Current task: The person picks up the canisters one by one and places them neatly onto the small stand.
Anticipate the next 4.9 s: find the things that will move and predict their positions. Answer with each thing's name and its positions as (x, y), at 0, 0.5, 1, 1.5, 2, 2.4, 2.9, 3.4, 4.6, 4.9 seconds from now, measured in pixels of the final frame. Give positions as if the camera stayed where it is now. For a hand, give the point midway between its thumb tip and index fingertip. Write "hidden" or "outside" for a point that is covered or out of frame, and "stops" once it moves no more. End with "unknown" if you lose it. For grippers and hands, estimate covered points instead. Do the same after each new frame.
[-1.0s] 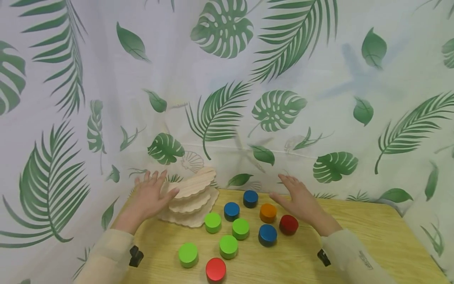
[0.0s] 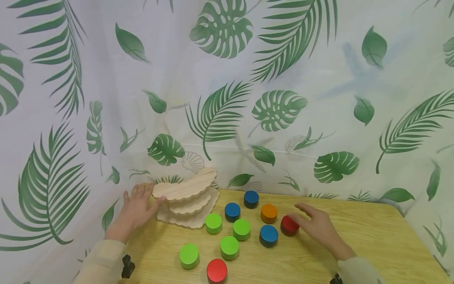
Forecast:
red round canister: (289, 226) (289, 226) (289, 226) (290, 225) (291, 222) (281, 212) (254, 200) (229, 196) (192, 184) (187, 181)
right hand: (294, 202) (295, 212) (293, 216) (292, 217) (293, 214) (284, 205) (257, 195) (235, 191) (201, 180) (196, 178)

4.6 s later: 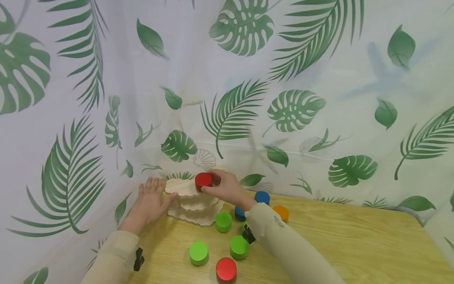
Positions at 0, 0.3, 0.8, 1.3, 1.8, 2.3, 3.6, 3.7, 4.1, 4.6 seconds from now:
red round canister: (204, 181) (199, 179) (188, 177) (180, 176) (176, 177) stops
right hand: (212, 179) (207, 176) (197, 174) (190, 173) (186, 174) (183, 175) (217, 171) (224, 173) (242, 181) (264, 193)

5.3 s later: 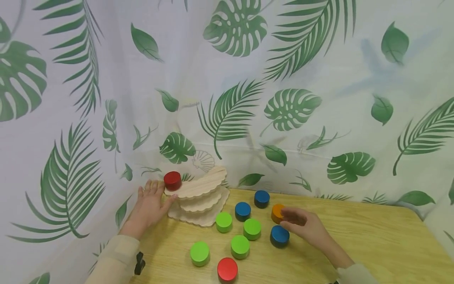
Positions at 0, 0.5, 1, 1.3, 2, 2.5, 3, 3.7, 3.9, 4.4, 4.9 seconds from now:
blue round canister: (279, 236) (279, 236) (279, 236) (279, 236) (280, 236) (280, 235) (280, 235) (276, 226) (273, 221) (258, 206) (243, 194)
right hand: (284, 209) (285, 218) (283, 221) (282, 222) (282, 225) (282, 226) (282, 227) (279, 218) (276, 213) (263, 202) (248, 191)

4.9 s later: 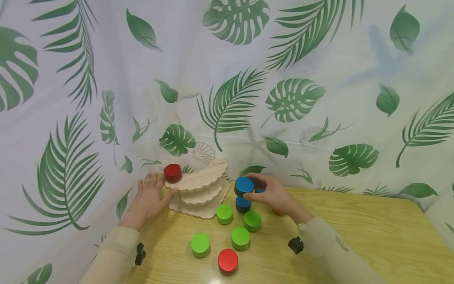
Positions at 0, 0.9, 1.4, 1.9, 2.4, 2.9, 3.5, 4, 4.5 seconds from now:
blue round canister: (244, 187) (214, 177) (200, 178) (193, 176) (191, 174) stops
right hand: (249, 184) (221, 175) (207, 176) (202, 172) (200, 173) (199, 171) (199, 171) (201, 171) (214, 172)

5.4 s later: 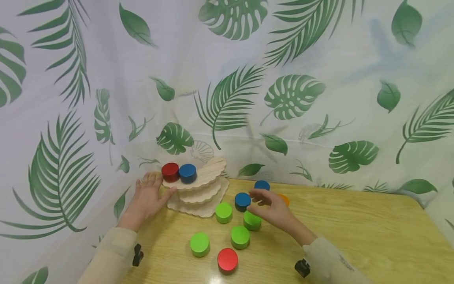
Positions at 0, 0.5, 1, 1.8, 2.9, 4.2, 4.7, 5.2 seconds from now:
green round canister: (252, 221) (252, 221) (252, 221) (252, 219) (253, 218) (224, 178) (214, 173) (211, 171)
right hand: (254, 195) (261, 203) (262, 210) (259, 211) (259, 210) (232, 176) (223, 171) (219, 168)

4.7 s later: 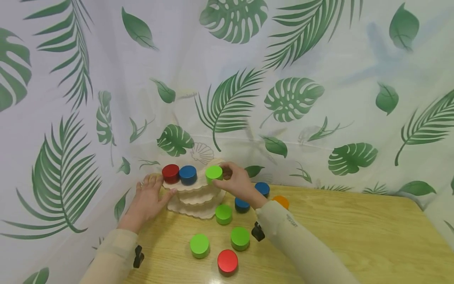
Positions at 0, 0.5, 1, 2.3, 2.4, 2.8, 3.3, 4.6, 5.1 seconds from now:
green round canister: (214, 174) (211, 172) (208, 171) stops
right hand: (223, 172) (219, 170) (217, 169) (217, 167) (219, 168) (231, 171) (253, 176) (283, 193) (283, 197)

